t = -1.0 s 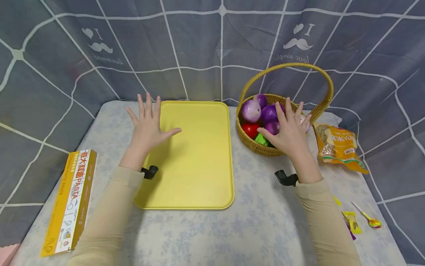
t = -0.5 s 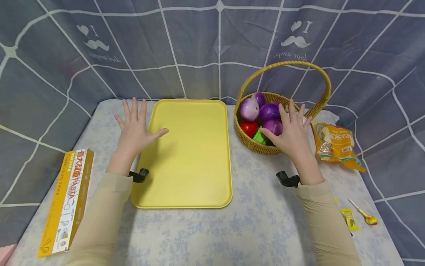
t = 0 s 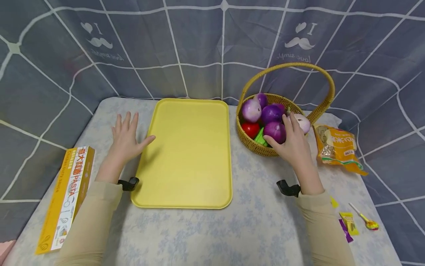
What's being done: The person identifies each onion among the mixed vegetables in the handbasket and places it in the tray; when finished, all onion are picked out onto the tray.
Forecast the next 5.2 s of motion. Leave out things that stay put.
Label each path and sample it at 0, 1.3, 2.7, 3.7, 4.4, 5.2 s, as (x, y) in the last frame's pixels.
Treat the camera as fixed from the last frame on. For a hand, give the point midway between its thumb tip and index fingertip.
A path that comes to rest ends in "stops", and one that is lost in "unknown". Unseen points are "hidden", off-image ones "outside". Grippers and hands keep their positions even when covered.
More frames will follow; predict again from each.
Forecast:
magenta-purple onion: (274, 132) (257, 125) (175, 125) stops
pale lilac-white onion: (301, 124) (301, 124) (301, 124) (293, 121) (292, 121) (224, 118)
left hand: (143, 124) (145, 150) (147, 160) (147, 157) stops
right hand: (273, 125) (256, 123) (179, 121) (293, 121) (291, 120) (224, 117)

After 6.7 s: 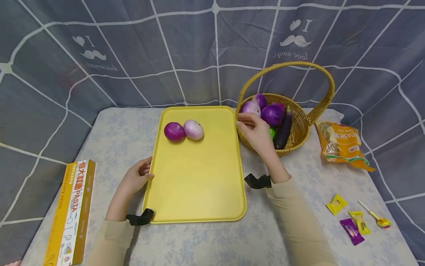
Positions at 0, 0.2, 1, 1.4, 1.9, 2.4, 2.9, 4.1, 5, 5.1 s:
dark violet onion: (272, 115) (272, 115) (272, 115) (271, 113) (275, 114) (252, 117) (215, 130) (211, 134) stops
right hand: (235, 119) (253, 116) (275, 112) (271, 112) (274, 111) (252, 115) (214, 129) (221, 127) (254, 111) (252, 112)

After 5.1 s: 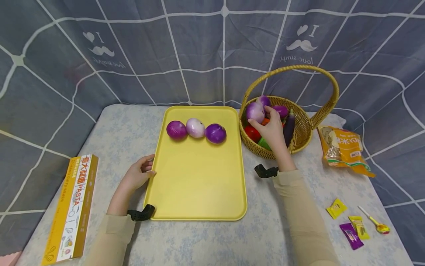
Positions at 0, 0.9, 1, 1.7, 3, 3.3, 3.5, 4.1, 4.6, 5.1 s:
light purple onion: (256, 112) (245, 120) (227, 127) (184, 153) (174, 154) stops
cream and purple onion: (264, 102) (264, 102) (264, 102) (264, 102) (264, 102) (261, 106) (262, 106) (263, 106) (262, 108) (222, 140)
right hand: (256, 113) (242, 119) (224, 126) (178, 151) (260, 102) (262, 97) (262, 99) (265, 102) (266, 103) (226, 136)

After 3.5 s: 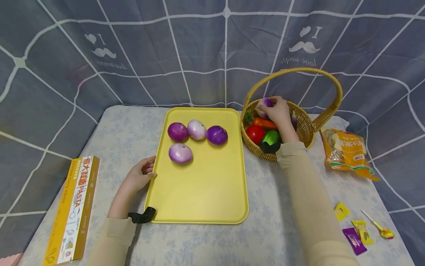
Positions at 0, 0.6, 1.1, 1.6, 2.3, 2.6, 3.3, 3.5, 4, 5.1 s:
cream and purple onion: (264, 108) (266, 108) (265, 110) (223, 141) (201, 154) stops
right hand: (264, 100) (267, 103) (268, 105) (227, 138) (203, 150) (206, 149) (268, 111) (279, 103) (279, 105) (275, 108)

